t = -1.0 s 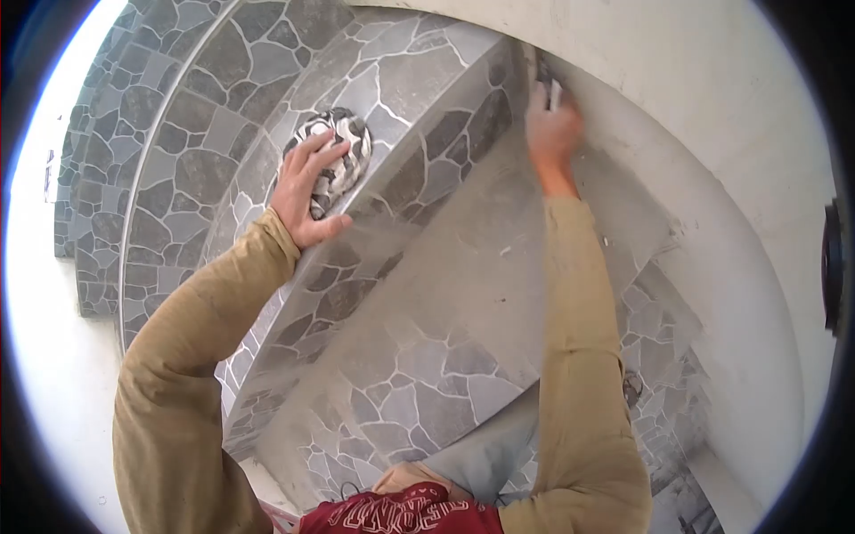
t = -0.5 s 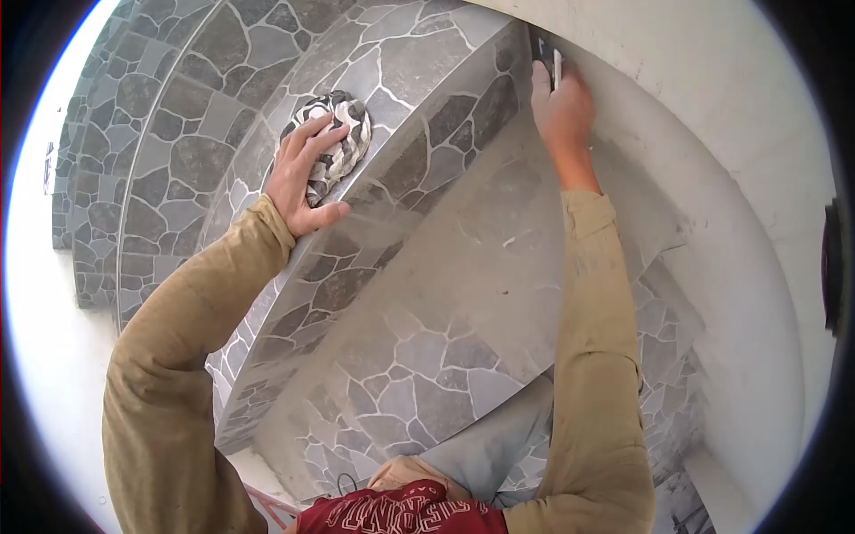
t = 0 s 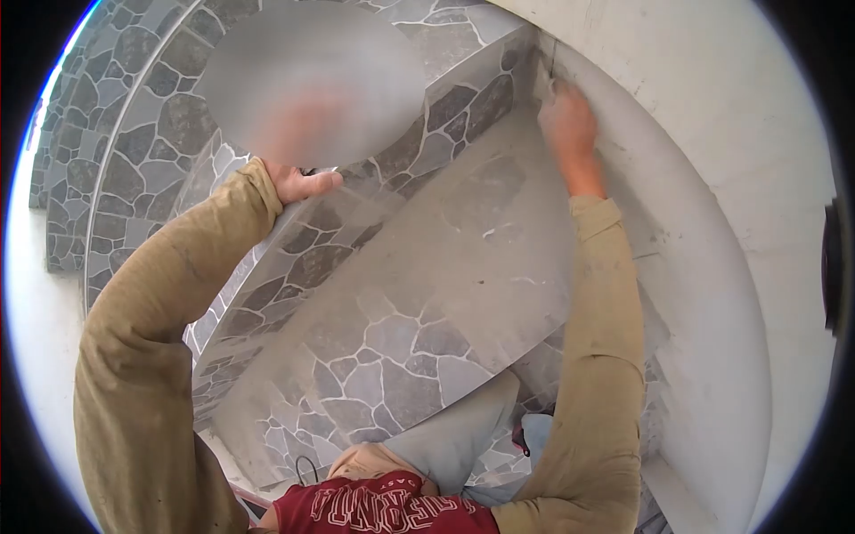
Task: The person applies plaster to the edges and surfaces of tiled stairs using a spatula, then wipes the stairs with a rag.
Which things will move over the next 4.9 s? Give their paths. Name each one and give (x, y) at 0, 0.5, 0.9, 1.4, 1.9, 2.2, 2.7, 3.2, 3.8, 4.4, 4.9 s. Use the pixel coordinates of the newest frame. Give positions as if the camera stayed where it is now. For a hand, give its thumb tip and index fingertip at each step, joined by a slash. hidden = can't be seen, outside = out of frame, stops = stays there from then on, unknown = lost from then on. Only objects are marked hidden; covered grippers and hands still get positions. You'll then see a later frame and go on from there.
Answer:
dark plastering spatula with white handle: (548, 73) (551, 68) (532, 87) (507, 113) (479, 144) (434, 173) (450, 150) (666, 160) (544, 65) (604, 92) (545, 53)
left hand: (337, 183)/(344, 102) (337, 182)/(345, 102) (331, 169)/(340, 103) (349, 199)/(356, 108) (338, 365)/(321, 305) (352, 471)/(355, 464) (432, 111)/(447, 85) (663, 181)/(645, 138) (568, 81)/(540, 56) (611, 99)/(590, 73) (562, 72)/(536, 44)
right hand: (553, 89)/(555, 84) (556, 81)/(556, 75) (537, 160)/(549, 156) (572, 151)/(582, 167) (454, 137)/(464, 121) (411, 189)/(417, 165) (461, 192)/(454, 164) (532, 409)/(505, 410) (603, 398)/(594, 391) (566, 395)/(551, 373) (560, 400)/(544, 379)

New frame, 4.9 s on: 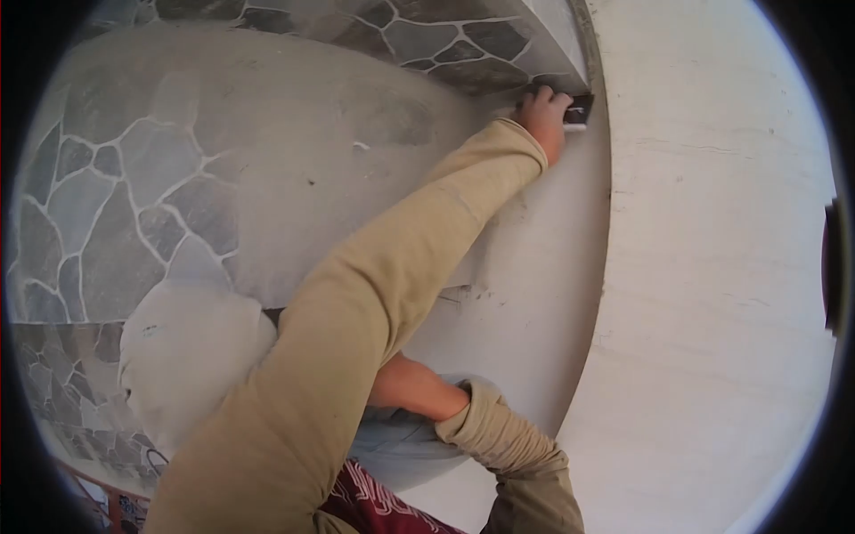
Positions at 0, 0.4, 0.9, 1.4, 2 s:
dark plastering spatula with white handle: (564, 111) (562, 192) (526, 117) (501, 81) (525, 167)
left hand: (553, 129)/(569, 102) (558, 212)/(571, 178) (524, 129)/(531, 117) (500, 108)/(505, 92) (519, 169)/(523, 155)
right hand: (327, 391)/(310, 354) (326, 405)/(311, 368) (409, 326)/(398, 310) (496, 199)/(499, 191) (385, 292)/(384, 290)

